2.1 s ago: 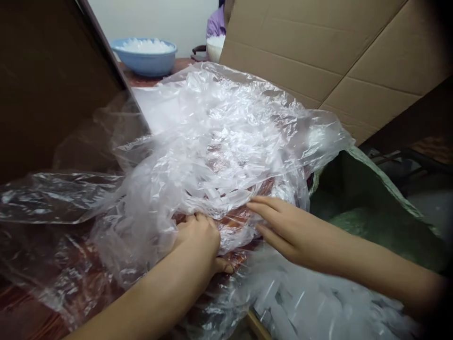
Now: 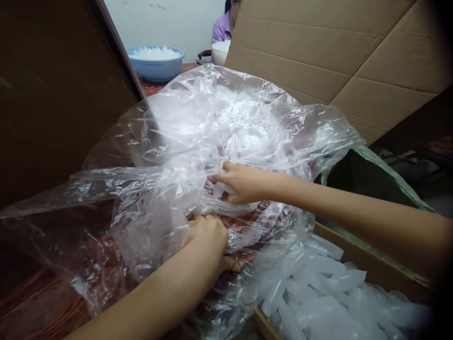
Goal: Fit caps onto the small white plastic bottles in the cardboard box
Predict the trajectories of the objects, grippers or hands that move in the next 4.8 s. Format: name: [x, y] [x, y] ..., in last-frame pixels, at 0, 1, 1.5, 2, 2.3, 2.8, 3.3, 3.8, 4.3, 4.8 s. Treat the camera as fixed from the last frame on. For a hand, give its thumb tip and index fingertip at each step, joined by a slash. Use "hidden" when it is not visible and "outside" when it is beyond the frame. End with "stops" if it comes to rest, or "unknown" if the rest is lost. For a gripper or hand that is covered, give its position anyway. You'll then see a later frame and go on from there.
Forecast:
large clear plastic bag: [205, 170] [208, 176] [219, 170] [232, 164] [240, 160] [325, 198] [292, 188] [334, 185] stops
small white plastic bottle: hidden hidden hidden hidden hidden hidden hidden [371, 322] outside outside
right hand: [233, 197]/[213, 182] [280, 241]/[275, 242] [297, 277]/[289, 258] [325, 298]/[317, 274] [357, 250]/[346, 246] [392, 263]/[370, 260] outside outside outside outside

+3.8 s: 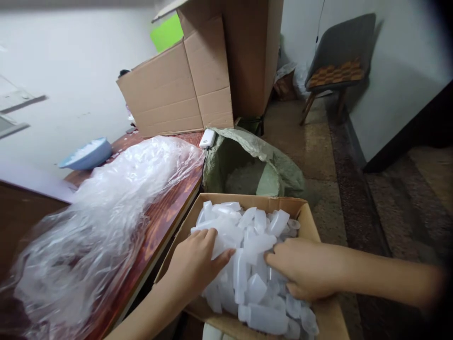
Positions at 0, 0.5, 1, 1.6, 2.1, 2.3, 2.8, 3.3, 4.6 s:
small white plastic bottle: [211, 236] [206, 245] [205, 217] [213, 216] [221, 225] [221, 223] [222, 226] [216, 228] [218, 170]
handful of clear plastic caps: hidden [282, 246] [257, 231] [246, 222] [249, 221] [242, 233] [255, 210] [240, 235] [243, 179]
left hand: [228, 249]/[215, 247] [216, 243]/[211, 244] [200, 200]/[209, 208] [214, 218]/[215, 210] [211, 218]/[217, 224] [212, 211]/[222, 226] [212, 209]/[215, 229] [207, 208]/[206, 229] [195, 203]/[196, 190]
right hand: [292, 281]/[280, 272] [256, 232]/[249, 237] [242, 208]/[245, 219] [228, 224]/[230, 223] [232, 227]/[235, 229] [234, 231]/[228, 222] [239, 211]/[241, 213] [243, 241]/[220, 232] [219, 176]/[227, 178]

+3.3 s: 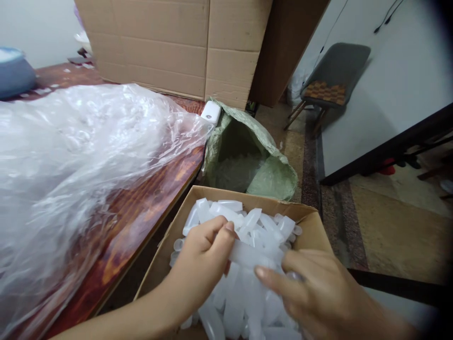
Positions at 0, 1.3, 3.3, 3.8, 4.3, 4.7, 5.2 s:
small white plastic bottle: [249, 257] [264, 170] hidden hidden hidden hidden hidden
handful of clear plastic caps: [296, 279] [320, 198] hidden hidden [291, 247] hidden hidden
small white plastic bottle: hidden hidden hidden [206, 209] [225, 212] [231, 254] [238, 270]
clear ribbed plastic cap: hidden hidden hidden hidden [265, 229] [262, 261] [276, 288]
left hand: [231, 222]/[229, 256] [221, 216]/[223, 195] [240, 257]/[240, 223] [209, 238]/[208, 235] [222, 207]/[222, 198] [231, 224]/[227, 259] [221, 229]/[201, 270]
right hand: [290, 282]/[266, 271] [274, 182]/[268, 183] [255, 226]/[264, 251] [247, 208]/[248, 226] [256, 234]/[254, 216] [265, 277]/[254, 261] [257, 311]/[253, 242]

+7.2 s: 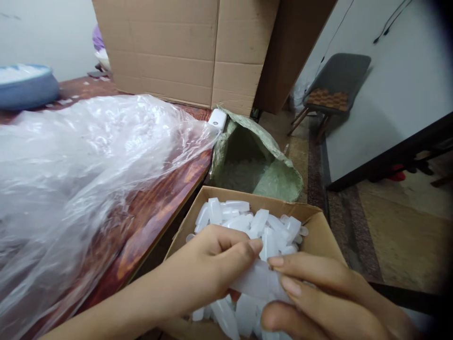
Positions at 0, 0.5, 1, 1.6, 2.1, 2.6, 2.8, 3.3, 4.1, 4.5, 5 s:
small white plastic bottle: [255, 280] [252, 264] [256, 279] [254, 268] hidden hidden hidden hidden hidden hidden hidden
clear ribbed plastic cap: [284, 258] [277, 267] [277, 285] [278, 267] hidden hidden hidden hidden hidden hidden hidden
small white plastic bottle: hidden hidden hidden hidden hidden hidden hidden [243, 234] [238, 212] [242, 223] [243, 236]
handful of clear plastic caps: hidden hidden hidden hidden hidden hidden hidden [289, 284] [296, 262] [287, 248] [289, 250]
left hand: [266, 241]/[242, 280] [257, 235]/[231, 269] [254, 237]/[225, 269] [250, 242]/[242, 270] [261, 268]/[253, 241] [249, 262]/[243, 257] [244, 259]/[240, 255] [242, 242]/[238, 235] [245, 211]/[234, 211] [244, 214]/[236, 216] [252, 224]/[247, 234]

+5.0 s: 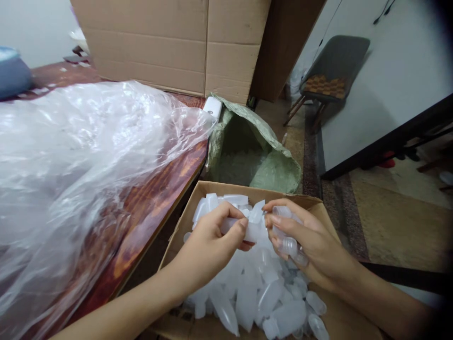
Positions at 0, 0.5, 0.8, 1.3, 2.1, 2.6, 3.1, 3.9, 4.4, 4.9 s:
small white plastic bottle: [242, 230] [246, 231] [248, 229] [245, 244] [230, 230] hidden hidden hidden hidden hidden
handful of clear plastic caps: [289, 241] [292, 250] [290, 242] [290, 246] [288, 253] [291, 223] [268, 247] [296, 279] hidden hidden
clear ribbed plastic cap: [281, 213] [274, 235] [271, 233] [263, 257] [262, 240] hidden hidden hidden hidden hidden
small white plastic bottle: hidden hidden hidden hidden hidden hidden [232, 215] [238, 268] [248, 271] [260, 285]
left hand: [251, 217]/[246, 227] [250, 213]/[245, 231] [248, 217]/[245, 230] [238, 217]/[228, 240] [228, 204]/[221, 207] [229, 253]/[220, 247] [239, 216]/[237, 211] [248, 240]/[241, 268] [241, 241]/[225, 264] [255, 256]/[244, 281]
right hand: [270, 213]/[266, 212] [262, 246]/[255, 224] [261, 238]/[250, 231] unknown

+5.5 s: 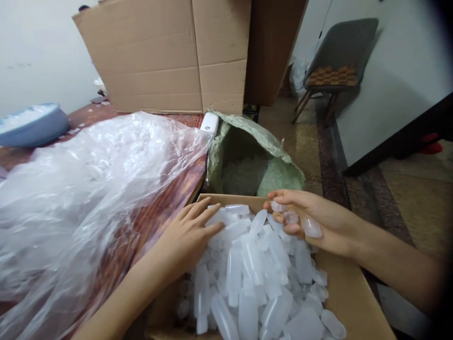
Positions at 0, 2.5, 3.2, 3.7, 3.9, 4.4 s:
handful of clear plastic caps: [296, 220] hidden [290, 260] hidden hidden hidden
small white plastic bottle: hidden hidden hidden [234, 243] [231, 242] [233, 278]
clear ribbed plastic cap: hidden hidden hidden [270, 257] [263, 271] [256, 285]
left hand: [205, 231]/[222, 227] [253, 295]/[237, 313] [203, 231]/[211, 226] [235, 239]/[243, 222] [235, 239]/[226, 223] [233, 242]/[227, 284]

